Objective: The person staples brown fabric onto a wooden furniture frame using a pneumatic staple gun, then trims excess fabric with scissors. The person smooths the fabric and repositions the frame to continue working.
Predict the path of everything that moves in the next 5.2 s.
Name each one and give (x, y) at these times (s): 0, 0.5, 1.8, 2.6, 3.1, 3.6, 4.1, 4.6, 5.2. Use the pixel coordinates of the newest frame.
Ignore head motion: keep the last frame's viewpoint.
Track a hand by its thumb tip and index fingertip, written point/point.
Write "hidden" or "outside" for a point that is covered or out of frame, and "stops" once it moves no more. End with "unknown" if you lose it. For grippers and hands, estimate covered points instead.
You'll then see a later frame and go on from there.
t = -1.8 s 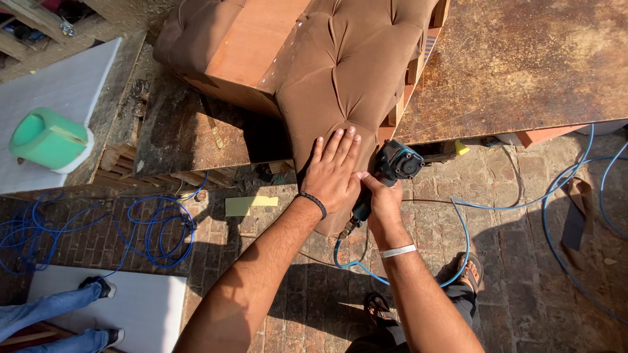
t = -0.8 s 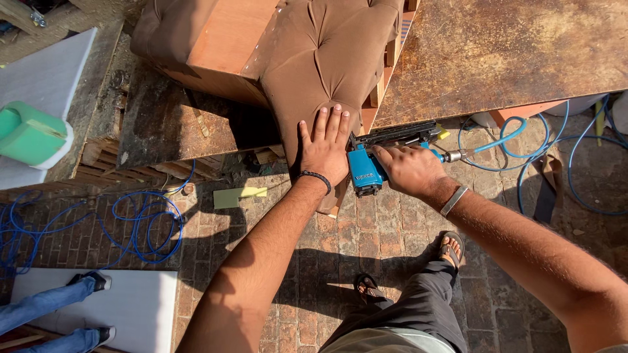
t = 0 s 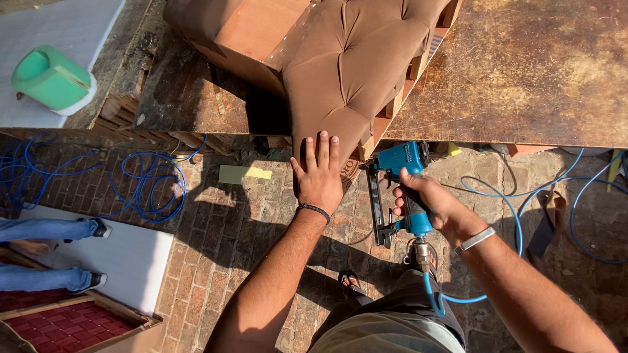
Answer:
blue pneumatic staple gun: (400, 186) (369, 189) (356, 208) (420, 239) (416, 249) (391, 238) (369, 190) (335, 185) (356, 184)
wooden furniture frame with brown tufted upholstery: (306, 41) (306, 41) (306, 41) (306, 41) (303, 36) (271, 64) (283, 53) (286, 47) (286, 47)
left hand: (330, 174)/(330, 140) (321, 187)/(322, 146) (311, 176)/(322, 153) (317, 173)/(325, 153) (331, 190)/(331, 145) (254, 212)/(239, 164) (310, 138)/(294, 111) (303, 144)/(284, 118) (297, 143)/(282, 120)
right hand: (401, 169)/(396, 184) (385, 180)/(369, 187) (349, 198)/(349, 212) (402, 232)/(412, 244) (402, 250)/(412, 250) (380, 245)/(385, 228) (369, 179)/(372, 193) (348, 177)/(350, 188) (369, 178)/(351, 182)

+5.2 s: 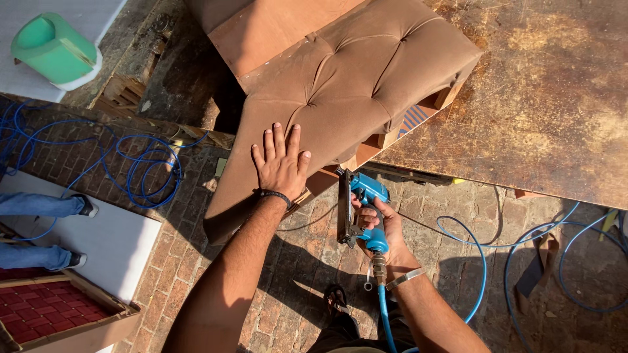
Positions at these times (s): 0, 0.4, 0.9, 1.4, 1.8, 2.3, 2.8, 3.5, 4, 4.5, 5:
blue pneumatic staple gun: (363, 206) (419, 208) (474, 168) (500, 136) (495, 138) stops
left hand: (307, 153)/(294, 127) (365, 123)/(350, 92) (361, 122)/(346, 94) (358, 120)/(343, 93) (315, 99)/(312, 96) (330, 111)/(323, 112) (323, 102)/(312, 107) (315, 112)/(312, 103) (352, 87)/(352, 74) (371, 64)/(365, 67) (315, 127)/(318, 101)
right hand: (376, 199)/(357, 201) (428, 197)/(407, 199) (460, 175)/(465, 161) (477, 147)/(482, 134) (379, 95)/(376, 88) (342, 101)/(335, 101) (328, 96)/(318, 89) (342, 71)/(330, 71) (370, 101)/(368, 86) (403, 56)/(403, 52) (351, 133)/(367, 96)

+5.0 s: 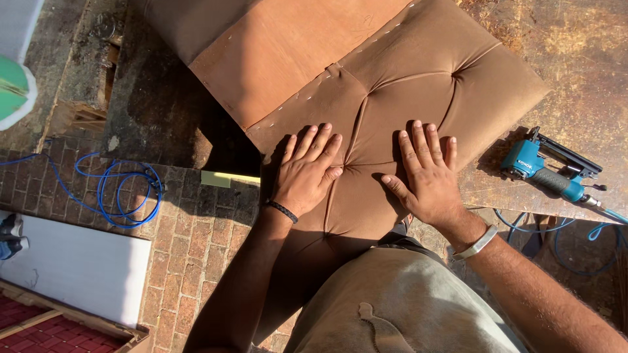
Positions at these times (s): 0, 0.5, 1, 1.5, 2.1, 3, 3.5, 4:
left hand: (339, 166)/(338, 134) (395, 252)/(372, 184) (272, 219)/(263, 194) (278, 250)/(254, 218) (294, 211)/(292, 175) (264, 212)/(272, 212) (227, 169)/(236, 169) (150, 129)/(159, 132)
right hand: (386, 177)/(402, 132) (382, 185)/(389, 149) (383, 167)/(389, 133) (308, 233)/(323, 189) (298, 222)/(327, 186) (285, 219)/(310, 177) (315, 200)/(335, 172) unknown

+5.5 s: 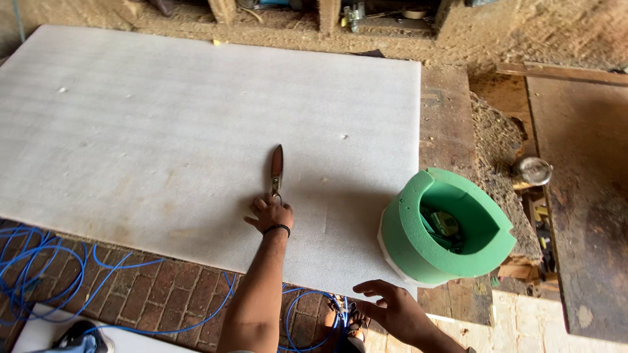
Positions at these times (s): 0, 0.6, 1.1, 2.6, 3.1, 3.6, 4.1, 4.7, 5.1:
large brass-handled scissors: (276, 182) (403, 294) outside outside outside outside outside outside outside
left hand: (286, 205)/(267, 197) (399, 286)/(390, 299) outside outside outside outside outside outside outside
right hand: (360, 305)/(356, 288) outside/(419, 337) outside outside outside outside outside outside outside

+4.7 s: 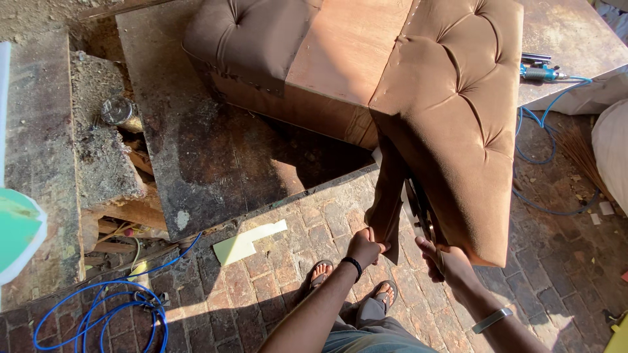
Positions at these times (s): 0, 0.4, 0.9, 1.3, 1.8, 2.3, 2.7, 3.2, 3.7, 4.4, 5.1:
large brass-handled scissors: (425, 222) (423, 214) (414, 199) (409, 191) (403, 186) (403, 192) (436, 259) (441, 250) (443, 238) (445, 239) (430, 213)
brown fabric offcut: (386, 204) (383, 203) (373, 207) (361, 205) (356, 204) (336, 219) (307, 221) stops
left hand: (389, 245)/(374, 244) (385, 242)/(378, 239) (374, 243)/(366, 241) (361, 242)/(358, 238) (354, 242)/(350, 237) (333, 252)/(330, 248) (372, 222)/(377, 216) (420, 197)/(418, 196) (413, 203)/(418, 201) (422, 204)/(423, 207) (407, 208)/(411, 209)
right hand: (415, 241)/(428, 262) (412, 230)/(427, 251) (405, 219)/(420, 241) (399, 213)/(416, 233) (395, 202)/(411, 221) (396, 216)/(413, 234) (430, 282)/(447, 303) (439, 270)/(453, 294) (445, 256)/(453, 282) (442, 256)/(458, 280) (425, 222)/(445, 247)

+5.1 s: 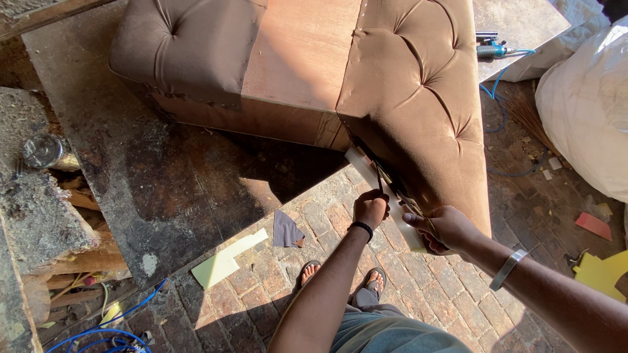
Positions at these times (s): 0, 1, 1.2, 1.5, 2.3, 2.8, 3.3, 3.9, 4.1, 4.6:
large brass-handled scissors: (407, 204) (395, 186) (394, 184) (391, 179) (390, 175) (390, 174) (387, 184) (368, 196) stops
left hand: (382, 199)/(387, 199) (358, 157)/(364, 153) (351, 148)/(362, 142) (348, 147)/(351, 145) (352, 139)/(358, 140) (352, 142)/(358, 146) (357, 145)/(362, 151) (342, 156)/(338, 159) (333, 159)/(328, 157) (325, 163)/(322, 162)
right hand: (404, 214)/(426, 236) (394, 196)/(412, 218) (393, 196)/(412, 217) (391, 194)/(409, 214) (390, 190)/(409, 211) (389, 189)/(414, 205) (382, 198)/(403, 218) (363, 221)/(373, 237) stops

